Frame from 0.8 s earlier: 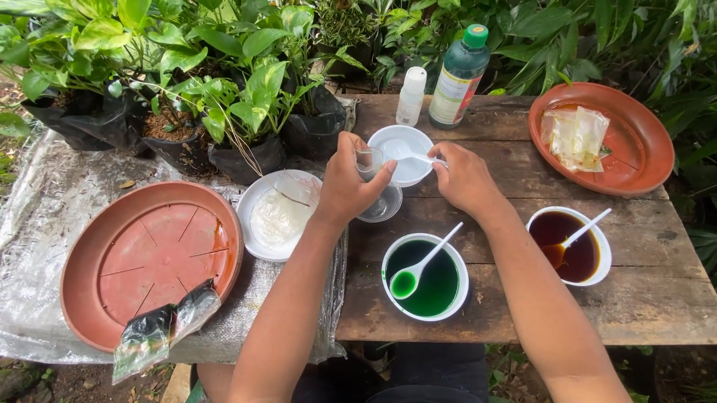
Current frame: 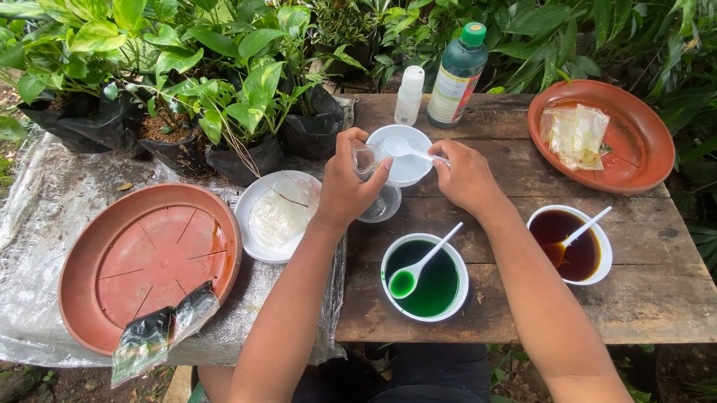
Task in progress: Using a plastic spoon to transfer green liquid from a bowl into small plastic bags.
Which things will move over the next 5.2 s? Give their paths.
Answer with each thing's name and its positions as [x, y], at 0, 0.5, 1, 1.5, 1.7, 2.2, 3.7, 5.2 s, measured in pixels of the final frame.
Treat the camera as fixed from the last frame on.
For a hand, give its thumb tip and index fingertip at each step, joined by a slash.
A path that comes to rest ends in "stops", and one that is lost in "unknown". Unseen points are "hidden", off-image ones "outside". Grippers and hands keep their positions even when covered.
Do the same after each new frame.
white plastic spoon: [417, 152] [421, 135] [413, 120] [404, 132] [399, 137] [396, 146] [416, 149] [409, 131]
left hand: [390, 161]/[366, 136] [389, 160]/[362, 133] [391, 160]/[351, 118] [387, 158]/[335, 110] [389, 156]/[330, 105] [387, 156]/[328, 106] [386, 157]/[328, 106] [389, 159]/[333, 109]
right hand: [437, 158]/[431, 151] [442, 145]/[436, 137] [447, 125]/[433, 115] [435, 135]/[424, 127] [432, 139]/[421, 131] [432, 147]/[418, 141] [440, 144]/[437, 145] [445, 127]/[434, 125]

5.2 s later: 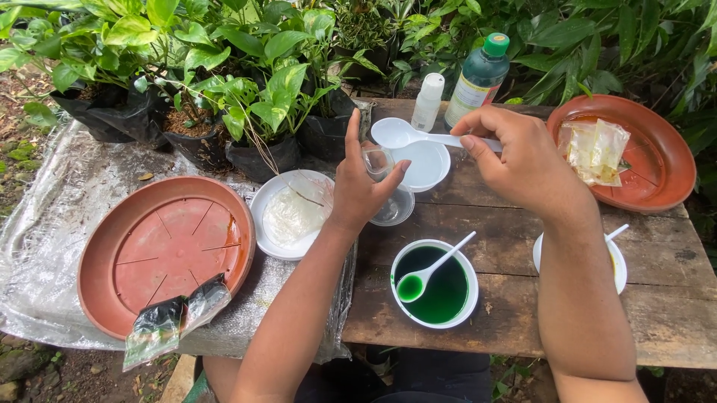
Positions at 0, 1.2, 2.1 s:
white plastic spoon: [428, 137] [422, 144] [449, 123]
right hand: [465, 135]/[454, 132] [459, 139]/[455, 142] [480, 129]/[476, 125]

